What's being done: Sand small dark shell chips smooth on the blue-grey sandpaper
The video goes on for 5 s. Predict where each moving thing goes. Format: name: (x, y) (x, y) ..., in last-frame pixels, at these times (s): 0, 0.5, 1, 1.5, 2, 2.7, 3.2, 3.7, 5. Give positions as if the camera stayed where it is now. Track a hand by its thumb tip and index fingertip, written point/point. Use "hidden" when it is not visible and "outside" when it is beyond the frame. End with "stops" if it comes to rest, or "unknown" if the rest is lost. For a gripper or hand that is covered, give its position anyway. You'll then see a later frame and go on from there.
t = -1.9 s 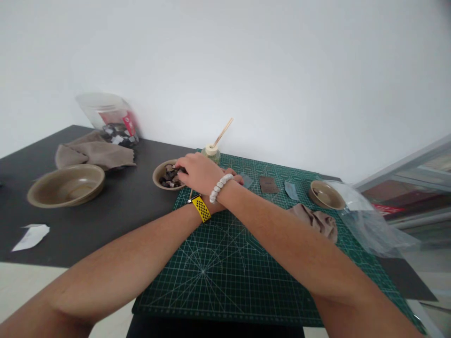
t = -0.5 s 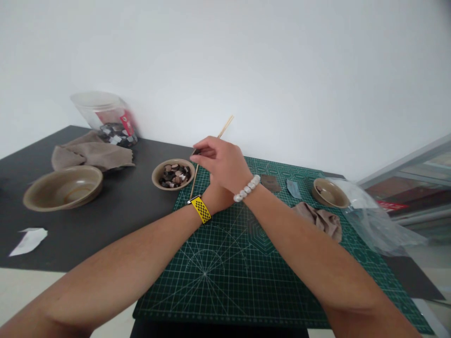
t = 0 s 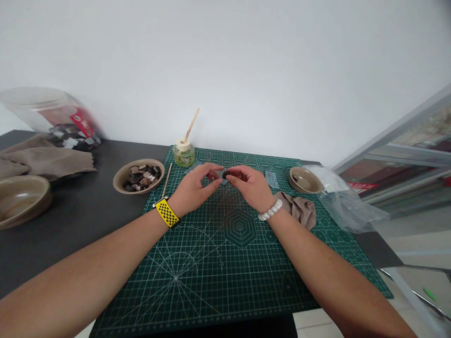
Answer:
small dark shell chip: (228, 174) (219, 182) (209, 174) (209, 176) (210, 175) (210, 176) (210, 176) (208, 173) (212, 177)
blue-grey sandpaper piece: (271, 179) (271, 179) hidden hidden hidden (268, 171) (264, 174) (258, 175) (233, 174)
left hand: (219, 180)/(221, 172) (220, 187)/(219, 183) (214, 179)/(208, 175) (213, 179)/(208, 176) (214, 180)/(209, 176) (214, 181)/(209, 177) (214, 181)/(209, 177) (211, 178)/(207, 174) (217, 183)/(205, 177)
right hand: (224, 177)/(222, 173) (219, 185)/(216, 179) (256, 166)/(253, 160) (252, 171)/(250, 164) (260, 174)/(261, 166) (269, 174)/(267, 167) (268, 174)/(260, 172) (263, 175)/(252, 171) (231, 166)/(236, 155)

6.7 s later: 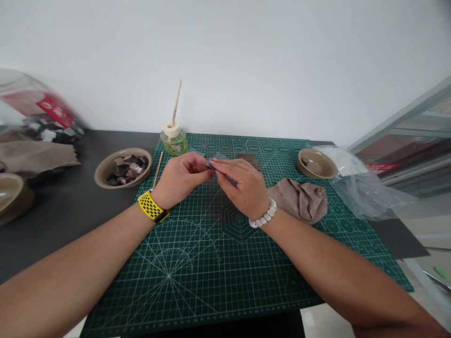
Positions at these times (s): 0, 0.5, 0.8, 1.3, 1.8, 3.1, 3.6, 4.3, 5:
blue-grey sandpaper piece: (221, 172) (211, 165) (210, 164) (212, 164) (227, 165) (215, 175) (217, 172) (212, 171) (212, 172)
right hand: (218, 171)/(202, 167) (222, 172)/(201, 166) (221, 173)/(201, 164) (223, 173)/(203, 165) (225, 170)/(222, 165) (218, 177)/(202, 172) (224, 173)/(208, 168) (218, 176)/(203, 166) (220, 174)/(204, 169)

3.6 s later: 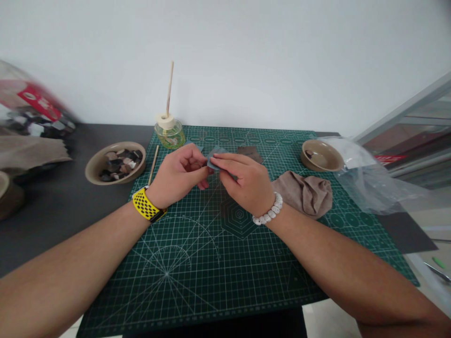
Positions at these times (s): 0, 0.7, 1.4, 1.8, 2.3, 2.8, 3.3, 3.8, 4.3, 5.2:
blue-grey sandpaper piece: (215, 165) (209, 165) (210, 166) (207, 168) (211, 163) (209, 163) (212, 157) (209, 157) (213, 156) (212, 158)

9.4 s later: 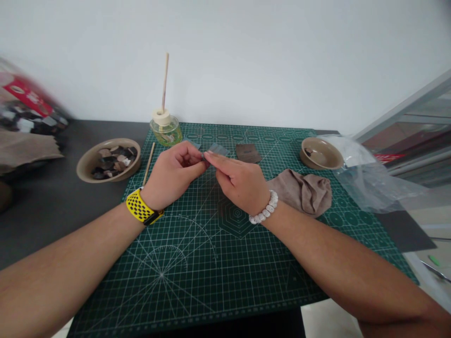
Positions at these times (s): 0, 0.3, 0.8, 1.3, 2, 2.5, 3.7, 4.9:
blue-grey sandpaper piece: hidden hidden hidden hidden (207, 158) (218, 162) (213, 158) (212, 158)

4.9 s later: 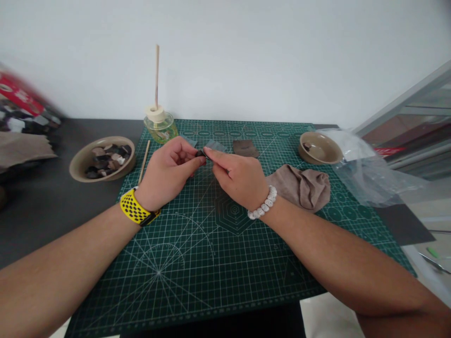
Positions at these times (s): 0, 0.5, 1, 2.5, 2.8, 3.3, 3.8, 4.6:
blue-grey sandpaper piece: (209, 155) (211, 158) (211, 156) (219, 160) stops
left hand: (205, 161)/(195, 159) (205, 160)/(195, 156) (206, 161)/(199, 155) (210, 166)/(205, 157) stops
right hand: (215, 162)/(197, 150) (216, 162)/(204, 151) (216, 163)/(201, 151) (208, 165)/(207, 163) (206, 162)/(208, 167) (209, 161)/(210, 163) (206, 161)/(209, 167) (208, 164)/(209, 168)

